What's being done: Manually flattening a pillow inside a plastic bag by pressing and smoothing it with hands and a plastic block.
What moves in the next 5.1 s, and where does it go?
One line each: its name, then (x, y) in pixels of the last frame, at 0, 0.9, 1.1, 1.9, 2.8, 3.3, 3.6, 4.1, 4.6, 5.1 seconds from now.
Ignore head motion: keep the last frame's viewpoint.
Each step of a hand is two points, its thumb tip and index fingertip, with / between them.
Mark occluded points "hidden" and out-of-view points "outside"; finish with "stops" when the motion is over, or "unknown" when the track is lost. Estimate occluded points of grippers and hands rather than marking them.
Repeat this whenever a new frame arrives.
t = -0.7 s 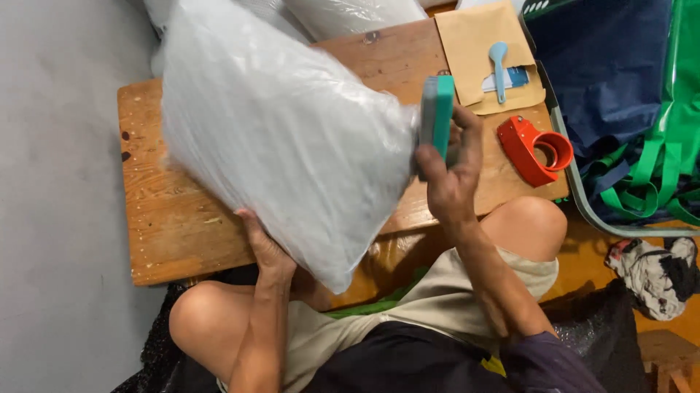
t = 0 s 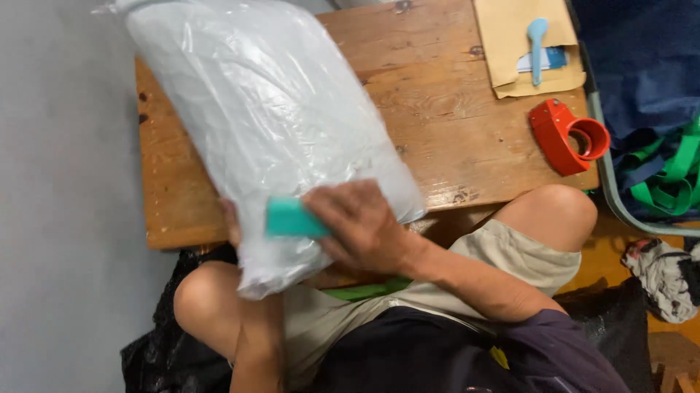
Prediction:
white pillow in a clear plastic bag: (271, 131) (300, 132) (292, 128) (297, 128) (305, 120) (306, 127) (311, 123) (311, 120) (356, 114) (355, 112)
teal plastic block: (297, 218) (382, 162) (430, 100) (447, 85) (469, 127) (387, 212) (337, 224) (376, 265) (475, 157) (304, 241)
left hand: (256, 181)/(288, 176) (322, 200)/(318, 195) (322, 189)/(320, 178) (317, 199)/(322, 189) (321, 192)/(334, 178) (305, 195)/(325, 177) (275, 202)/(321, 177) (296, 195)/(336, 167) (291, 170)/(247, 155) (279, 178)/(249, 179)
right hand: (314, 234)/(307, 200) (386, 175)/(393, 148) (424, 110)/(435, 96) (445, 90)/(458, 88) (461, 142)/(473, 118) (402, 238)/(390, 198) (346, 227)/(324, 208) (396, 272)/(371, 244) (462, 174)/(483, 143) (309, 258)/(304, 222)

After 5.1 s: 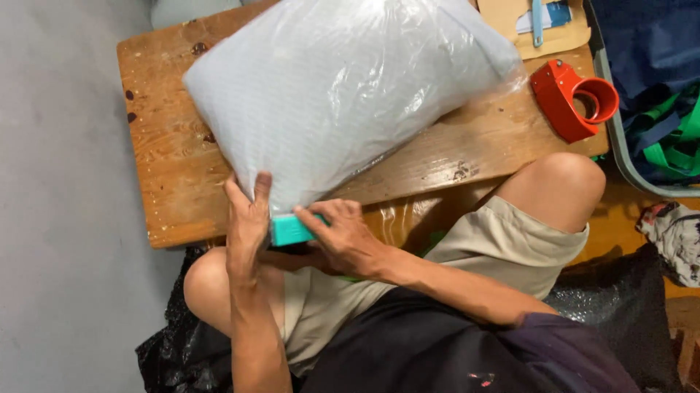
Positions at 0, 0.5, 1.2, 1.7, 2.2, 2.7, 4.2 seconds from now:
white pillow in a clear plastic bag: (339, 90) (338, 94) (350, 91) (345, 89) (343, 83) (346, 77) (336, 80)
teal plastic block: (297, 228) (310, 105) (332, 165) (551, 11) outside (508, 5) (508, 5)
left hand: (264, 166)/(237, 169) (269, 174)/(238, 157) (273, 171)/(237, 154) (256, 167)/(223, 153) (243, 132)/(226, 137) (220, 62)/(224, 90) (338, 84)/(300, 30)
right hand: (306, 246)/(297, 210) (336, 120)/(353, 101) (352, 175)/(358, 147) (552, 20)/(568, 0) (498, 1)/outside outside/(449, 2) (366, 85)/(385, 26)

